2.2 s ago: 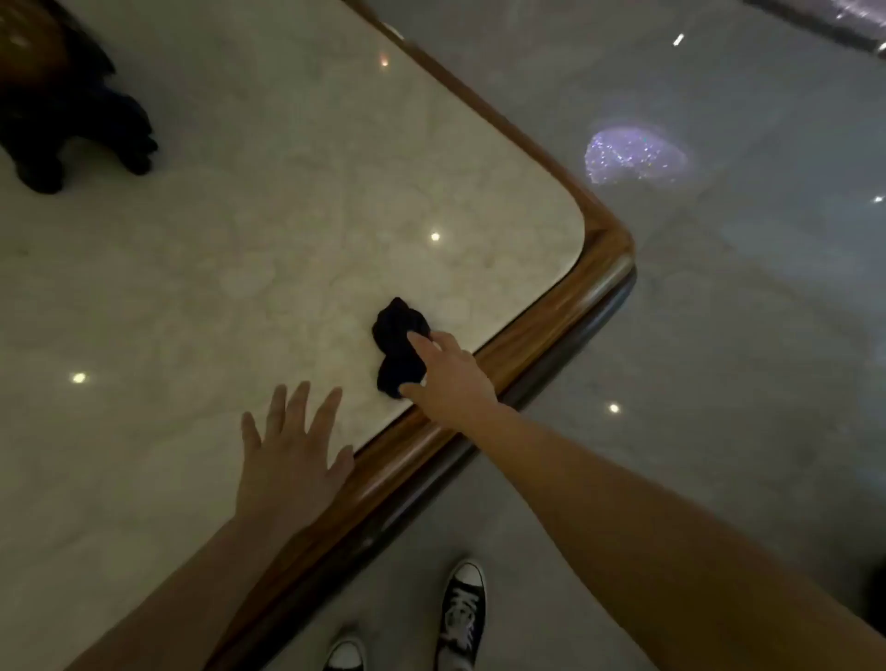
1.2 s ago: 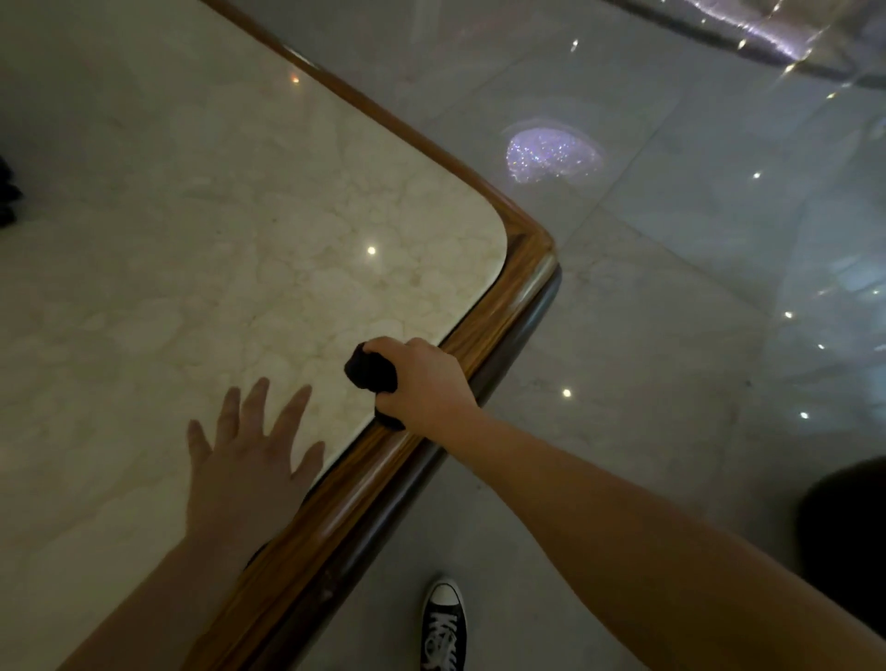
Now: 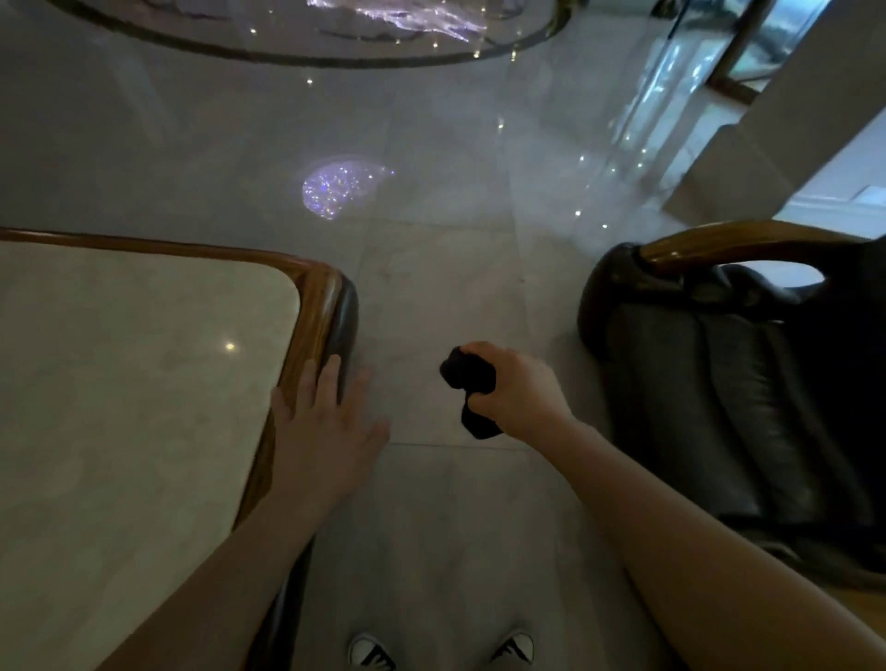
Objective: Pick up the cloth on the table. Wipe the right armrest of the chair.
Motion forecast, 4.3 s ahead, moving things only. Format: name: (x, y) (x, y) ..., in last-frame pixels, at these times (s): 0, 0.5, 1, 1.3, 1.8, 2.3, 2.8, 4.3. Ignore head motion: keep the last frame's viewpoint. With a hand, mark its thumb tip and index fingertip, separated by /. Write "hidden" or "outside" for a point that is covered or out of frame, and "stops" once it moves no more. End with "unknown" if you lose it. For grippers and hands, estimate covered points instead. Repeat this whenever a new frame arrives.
dark navy cloth: (472, 385) (696, 419) outside outside outside outside outside outside
left hand: (384, 415)/(363, 367) (621, 411)/(595, 359) (801, 454)/(802, 398) (866, 475)/outside outside outside outside outside
right hand: (473, 393)/(463, 346) (693, 432)/(690, 380) (872, 509)/outside outside outside outside outside outside

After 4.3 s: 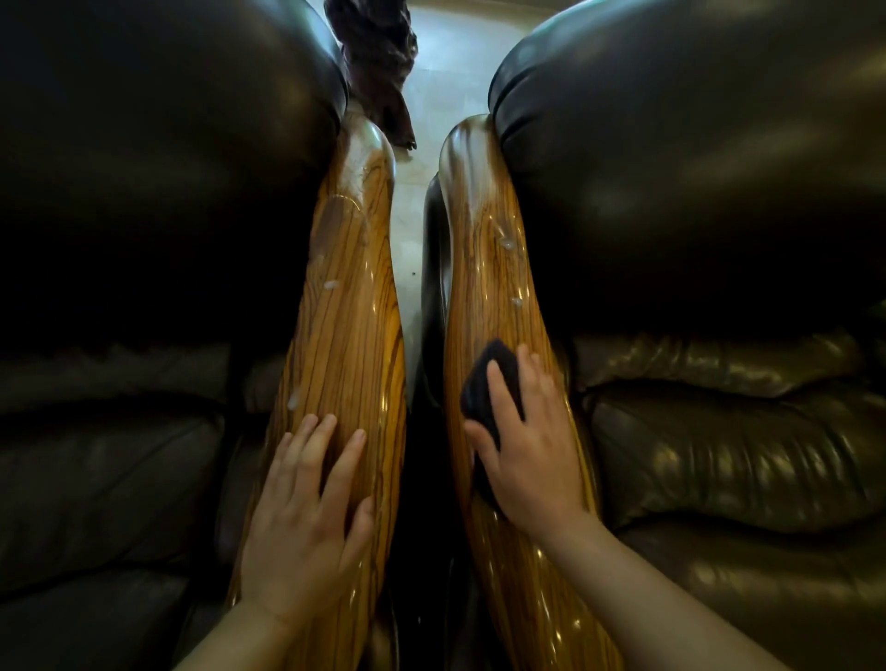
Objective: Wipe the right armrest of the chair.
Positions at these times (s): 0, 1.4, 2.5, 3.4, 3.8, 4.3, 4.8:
dark navy cloth: (490, 401) (505, 370) (355, 407) (412, 349) (529, 320) (525, 280) (503, 280)
left hand: (367, 496)/(356, 432) (368, 508)/(365, 445) (307, 587)/(298, 517) (348, 464)/(345, 419) (393, 377)/(379, 323) (388, 371)/(379, 324) (386, 371)/(379, 325)
right hand: (472, 419)/(495, 362) (488, 387)/(510, 331) (342, 407)/(344, 374) (404, 344)/(407, 316) (517, 326)/(539, 289) (518, 275)/(541, 255) (498, 292)/(503, 266)

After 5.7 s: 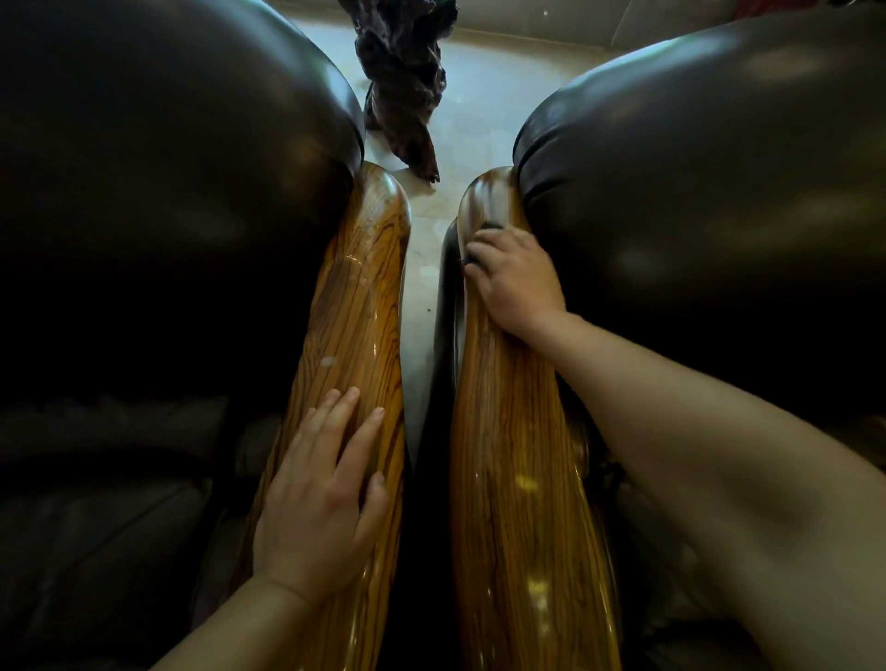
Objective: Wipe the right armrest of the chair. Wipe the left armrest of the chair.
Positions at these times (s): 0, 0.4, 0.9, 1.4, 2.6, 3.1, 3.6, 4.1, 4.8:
dark navy cloth: (485, 246) (469, 350) (483, 411) (507, 539) outside (468, 428) (311, 372) (316, 335) (313, 295)
left hand: (377, 471)/(374, 411) (376, 473)/(377, 409) (378, 476)/(376, 412) (378, 471)/(376, 410) (375, 492)/(374, 440) (335, 525)/(331, 469) stops
right hand: (466, 264)/(464, 249) (461, 356)/(445, 338) (467, 448)/(457, 403) (482, 587)/(484, 519) outside (462, 432)/(449, 397) (303, 412)/(292, 379) (323, 351)/(310, 321) (324, 315)/(306, 282)

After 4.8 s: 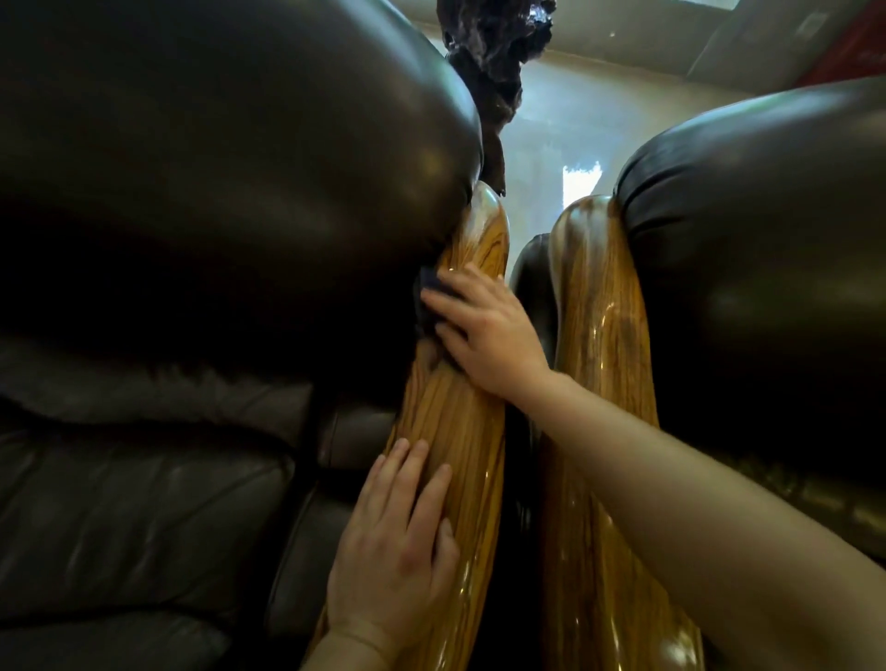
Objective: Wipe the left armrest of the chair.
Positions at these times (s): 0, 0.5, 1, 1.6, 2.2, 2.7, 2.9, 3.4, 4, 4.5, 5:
dark navy cloth: (433, 303) (479, 317) (419, 339) (452, 277) (391, 477) (417, 513) (363, 652) (361, 584) outside outside hidden
left hand: (443, 523)/(443, 467) (445, 524)/(444, 470) (446, 519)/(446, 467) (448, 521)/(445, 466) outside/(386, 626) outside outside outside outside outside unknown
right hand: (442, 323)/(427, 290) (453, 325)/(492, 283) (414, 364)/(403, 335) (450, 291)/(453, 251) (402, 524)/(384, 472) (417, 560)/(417, 505) outside (371, 638)/(353, 588) outside outside unknown

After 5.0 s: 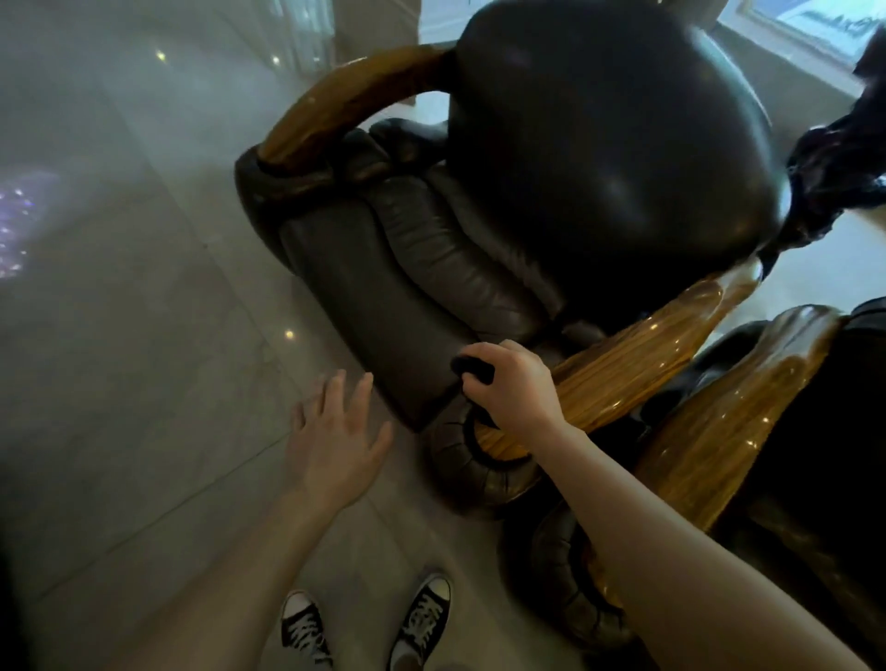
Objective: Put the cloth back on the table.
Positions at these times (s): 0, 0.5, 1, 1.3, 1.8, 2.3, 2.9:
dark navy cloth: (476, 374) (324, 404) (59, 502) outside outside outside outside
left hand: (388, 421)/(364, 372) (186, 499)/(152, 440) outside outside outside outside outside
right hand: (465, 374)/(460, 350) (309, 405)/(301, 378) (32, 505)/(23, 467) outside outside outside outside

